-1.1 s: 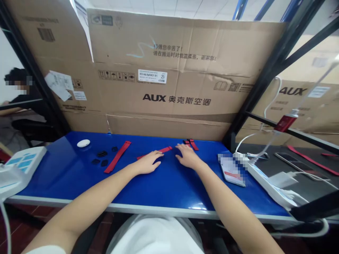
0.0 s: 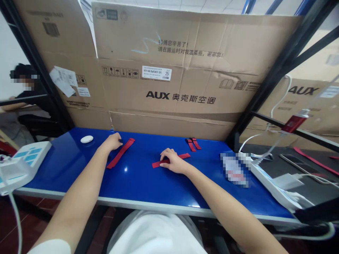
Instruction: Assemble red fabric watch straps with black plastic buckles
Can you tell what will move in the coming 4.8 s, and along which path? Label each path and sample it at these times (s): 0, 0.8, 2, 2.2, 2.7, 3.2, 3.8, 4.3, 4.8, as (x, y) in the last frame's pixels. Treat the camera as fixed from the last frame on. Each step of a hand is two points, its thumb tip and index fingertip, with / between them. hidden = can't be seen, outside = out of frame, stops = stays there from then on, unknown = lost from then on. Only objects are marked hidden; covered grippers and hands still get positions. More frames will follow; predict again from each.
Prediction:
red fabric watch strap: (167, 161) (166, 155) (172, 152) (173, 152) (170, 152) (164, 148) stops
black plastic buckle: (120, 140) (161, 153) hidden hidden hidden hidden hidden hidden hidden
black plastic buckle: (108, 159) (108, 159) (107, 157) (108, 159) (132, 152) (157, 144) (165, 148) stops
left hand: (124, 145)/(123, 140) (162, 153)/(165, 147) (108, 160)/(109, 155) (111, 162)/(111, 158) (112, 160)/(112, 157) (161, 143)/(160, 140) (165, 149)/(165, 145) stops
right hand: (162, 165)/(162, 160) (165, 153)/(166, 155) (171, 150)/(173, 149) (171, 148)/(175, 148) (169, 150)/(173, 150) (165, 146)/(165, 146) (168, 147)/(167, 143) (164, 150)/(167, 151) (166, 149)/(167, 148)

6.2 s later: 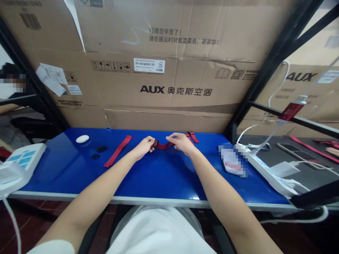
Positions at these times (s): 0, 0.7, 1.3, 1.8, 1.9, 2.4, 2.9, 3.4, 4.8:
red fabric watch strap: (163, 146) (160, 146) (159, 150) (160, 141) (160, 141) (160, 141) (162, 140) (163, 141) (158, 142)
black plastic buckle: (156, 143) (157, 142) hidden hidden hidden hidden hidden hidden (158, 137)
left hand: (158, 138)/(155, 142) (157, 135)/(155, 139) (163, 141)/(161, 144) (162, 142)/(163, 136) (162, 142)/(163, 137) (163, 142)/(163, 137) (162, 142)/(161, 136) (160, 140)/(157, 137) (157, 150)/(154, 142)
right hand: (166, 137)/(168, 140) (161, 141)/(161, 143) (159, 149)/(162, 152) (162, 141)/(163, 143) (162, 142)/(162, 143) (163, 141)/(162, 143) (161, 145)/(161, 133) (157, 146)/(158, 137) (161, 150)/(164, 141)

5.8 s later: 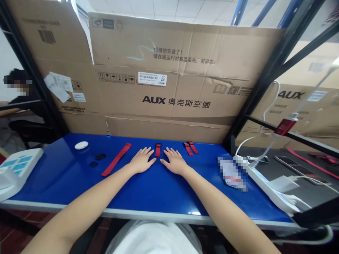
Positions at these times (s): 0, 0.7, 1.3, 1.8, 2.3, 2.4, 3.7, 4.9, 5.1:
red fabric watch strap: (158, 150) (158, 151) (186, 147) stops
red fabric watch strap: (117, 159) (117, 159) (121, 152) (139, 151) (159, 159) (160, 159) (163, 161) (160, 160) (158, 158)
black plastic buckle: (158, 145) (158, 146) (184, 144) stops
black plastic buckle: (99, 157) (99, 157) (99, 157) (99, 157) (99, 157) (99, 157) (96, 159) (156, 159) (159, 159)

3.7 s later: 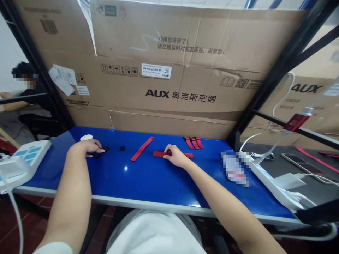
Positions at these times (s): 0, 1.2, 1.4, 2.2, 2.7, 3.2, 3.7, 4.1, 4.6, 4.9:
black plastic buckle: (101, 151) (158, 152) (162, 152) hidden hidden hidden hidden hidden hidden hidden
black plastic buckle: (122, 148) (122, 148) (122, 148) (122, 151) (142, 144) (160, 150) (162, 153) (161, 152) (161, 152) (154, 148)
left hand: (106, 152)/(102, 148) (159, 152)/(160, 148) (160, 152)/(160, 147) (130, 151)/(123, 149) (146, 148)/(144, 144) (159, 150)/(160, 147) (163, 155)/(163, 151) (164, 153)/(164, 151) (159, 151)/(158, 147) (155, 148)/(152, 146)
right hand: (164, 156)/(166, 153) (163, 153)/(166, 155) (163, 150)/(163, 151) (167, 146)/(169, 148) (162, 152)/(164, 154) (164, 150)/(164, 152) (166, 151)/(168, 153) (165, 154)/(167, 155) (172, 153)/(171, 149) (172, 153)/(173, 150)

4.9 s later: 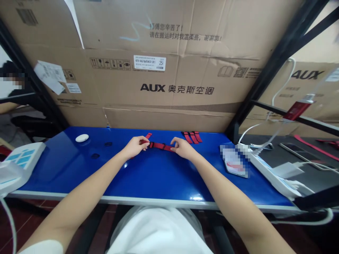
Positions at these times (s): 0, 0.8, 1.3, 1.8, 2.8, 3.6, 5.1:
black plastic buckle: (151, 145) hidden hidden hidden hidden (161, 138) (161, 138)
left hand: (152, 144)/(149, 143) (163, 148)/(162, 146) (163, 153)/(162, 143) (163, 149)/(159, 142) (160, 149)/(157, 145) (160, 155)/(164, 154) (159, 151)/(157, 142)
right hand: (171, 148)/(171, 146) (162, 151)/(163, 154) (163, 148)/(164, 147) (162, 151)/(161, 140) (164, 152)/(159, 145) (168, 146)/(166, 140) unknown

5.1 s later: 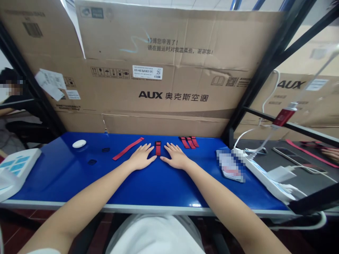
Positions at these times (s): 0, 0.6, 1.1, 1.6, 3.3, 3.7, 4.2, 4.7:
red fabric watch strap: (128, 148) (128, 148) (128, 148) (128, 148) (162, 161) (164, 159) (160, 155) (159, 155)
black plastic buckle: (106, 150) (106, 150) (106, 150) (106, 150) hidden (125, 147) (151, 153) (153, 153)

